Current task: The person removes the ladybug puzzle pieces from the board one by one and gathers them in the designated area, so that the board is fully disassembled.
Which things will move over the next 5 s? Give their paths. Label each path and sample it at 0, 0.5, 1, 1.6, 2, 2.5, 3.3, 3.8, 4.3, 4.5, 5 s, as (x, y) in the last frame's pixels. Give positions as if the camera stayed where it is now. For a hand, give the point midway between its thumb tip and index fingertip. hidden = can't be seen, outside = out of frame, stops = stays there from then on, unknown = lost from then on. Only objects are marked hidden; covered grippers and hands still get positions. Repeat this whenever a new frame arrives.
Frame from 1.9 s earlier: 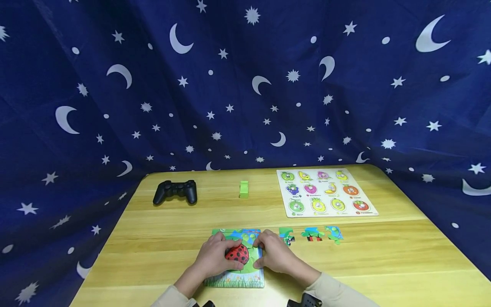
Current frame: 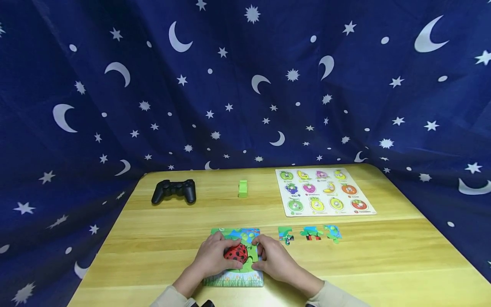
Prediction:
light green and red puzzle piece: (250, 253) (265, 250) (338, 253) (346, 252) (344, 253) stops
right hand: (256, 259) (275, 256) (349, 259) (359, 257) (354, 257) (356, 258) (357, 259) (356, 258) (356, 257) (351, 253) (321, 248)

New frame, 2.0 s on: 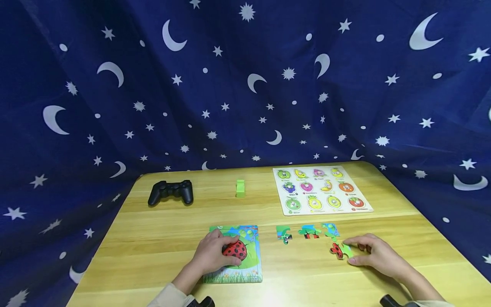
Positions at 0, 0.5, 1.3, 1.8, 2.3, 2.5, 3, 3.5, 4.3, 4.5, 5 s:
right hand: (352, 255) (354, 256) (355, 256) (354, 256) (354, 254) (349, 251) (320, 247) (252, 252) (242, 255) stops

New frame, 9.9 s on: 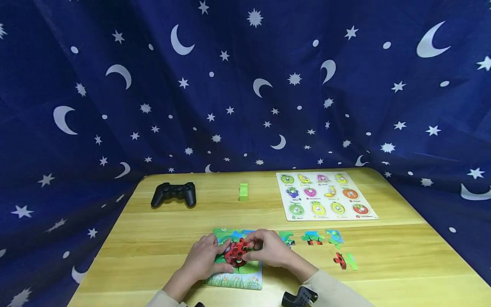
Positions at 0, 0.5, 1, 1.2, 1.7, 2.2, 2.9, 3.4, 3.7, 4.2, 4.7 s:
red black-spotted puzzle piece: (238, 251) (299, 247) (349, 247) (338, 252) (321, 258) stops
right hand: (249, 255) (310, 253) (362, 253) (350, 257) (334, 264) stops

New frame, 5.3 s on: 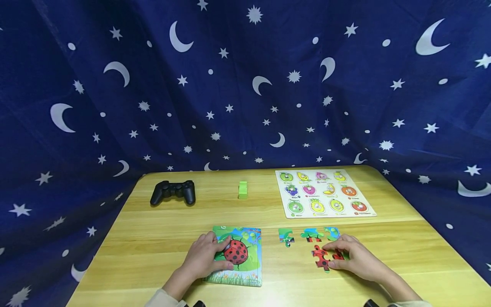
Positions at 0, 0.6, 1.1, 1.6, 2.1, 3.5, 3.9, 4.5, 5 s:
green ladybug-head puzzle piece: (221, 257) (221, 257) (221, 257) (221, 257) (223, 252) (223, 251) (223, 251) (224, 250) (258, 243)
right hand: (333, 261) (331, 257) (257, 253) (232, 251) (230, 257) (227, 256) (226, 255) (228, 255) (263, 251)

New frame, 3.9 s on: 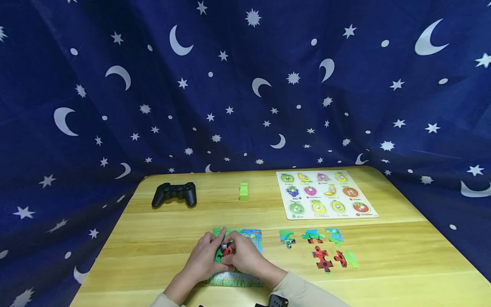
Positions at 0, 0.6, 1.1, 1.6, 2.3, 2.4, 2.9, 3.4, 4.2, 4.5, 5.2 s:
green ladybug-head puzzle piece: (224, 252) (225, 252) (259, 245) (317, 241) (291, 260) stops
right hand: (227, 256) (228, 257) (264, 252) (325, 248) (299, 265) stops

